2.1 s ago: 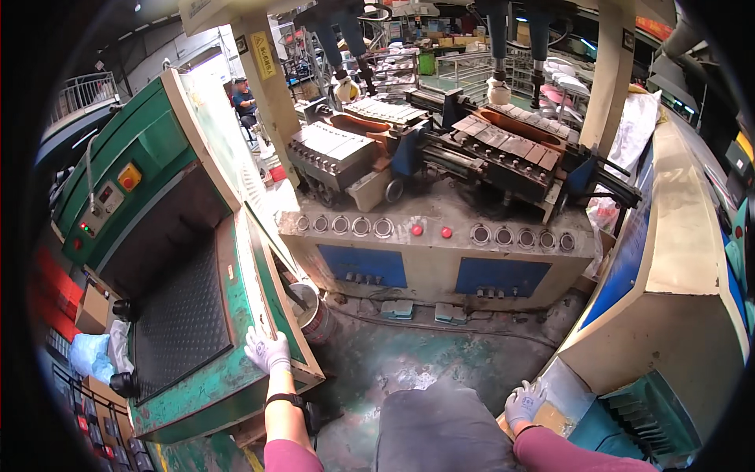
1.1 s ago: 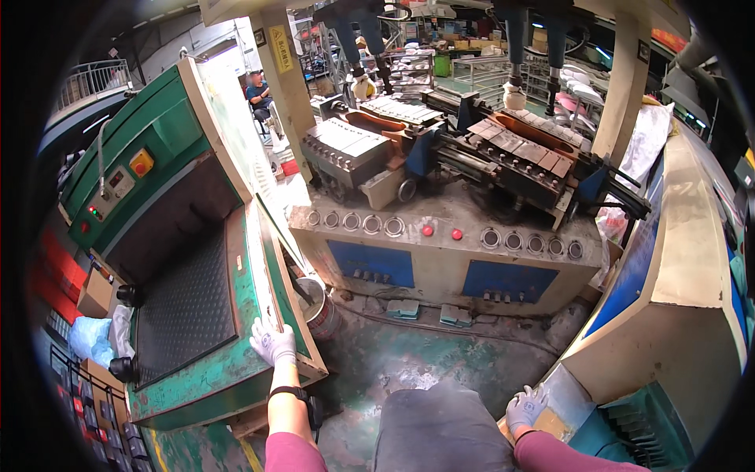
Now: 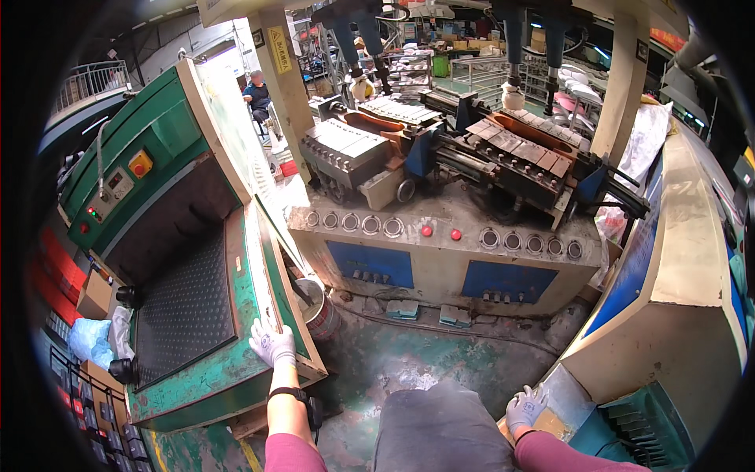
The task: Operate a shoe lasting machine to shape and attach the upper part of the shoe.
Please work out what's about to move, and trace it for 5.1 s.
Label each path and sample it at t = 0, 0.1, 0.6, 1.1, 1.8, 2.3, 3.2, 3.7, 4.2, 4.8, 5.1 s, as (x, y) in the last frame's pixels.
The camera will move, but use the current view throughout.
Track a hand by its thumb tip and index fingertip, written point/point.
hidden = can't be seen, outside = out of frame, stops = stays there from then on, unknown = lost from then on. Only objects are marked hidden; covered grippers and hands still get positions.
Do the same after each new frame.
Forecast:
right hand: (515, 400)/(517, 398) (515, 400)/(517, 398) (515, 400)/(516, 399) (513, 402)/(513, 399) (510, 401)/(512, 398) (511, 402)/(513, 398) (513, 401)/(514, 399) (513, 402)/(514, 398) (513, 402)/(514, 398) (516, 397)/(518, 396) (531, 390)/(543, 378)

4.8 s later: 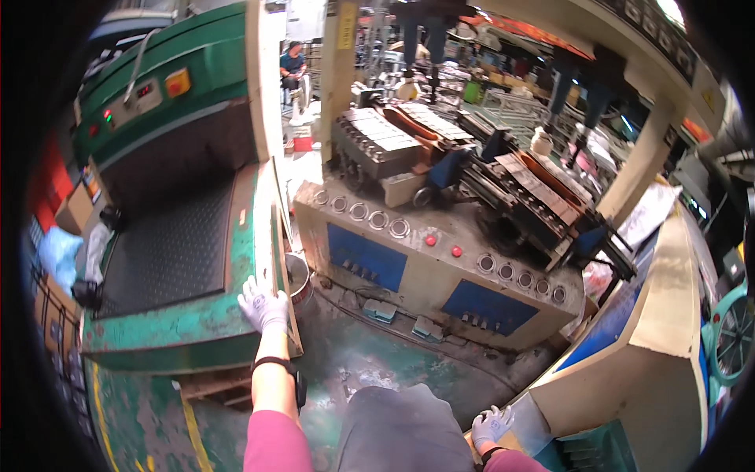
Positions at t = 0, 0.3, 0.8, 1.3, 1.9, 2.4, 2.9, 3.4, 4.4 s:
right hand: (480, 416)/(481, 416) (495, 412)/(508, 404) (481, 420)/(511, 415) (462, 435)/(461, 429) (467, 435)/(465, 431) (467, 434)/(465, 431) (466, 434)/(464, 430) (464, 435)/(461, 431) (473, 422)/(483, 412)

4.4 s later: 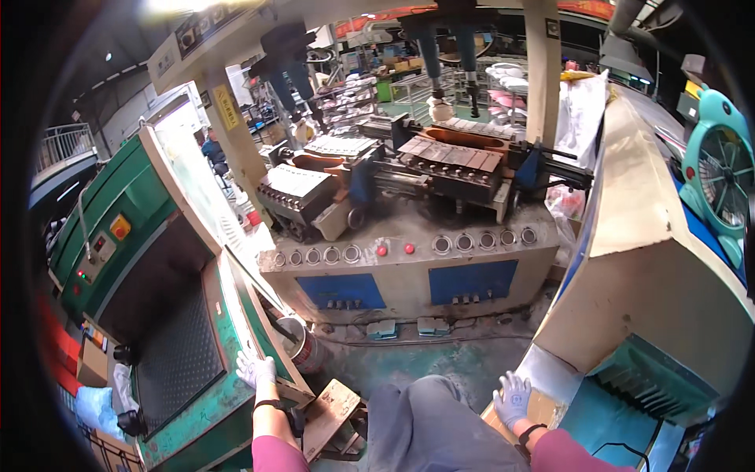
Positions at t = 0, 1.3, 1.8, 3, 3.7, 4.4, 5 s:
left hand: (268, 361)/(243, 349) (261, 363)/(226, 358) stops
right hand: (492, 396)/(499, 383) (508, 378)/(534, 368) stops

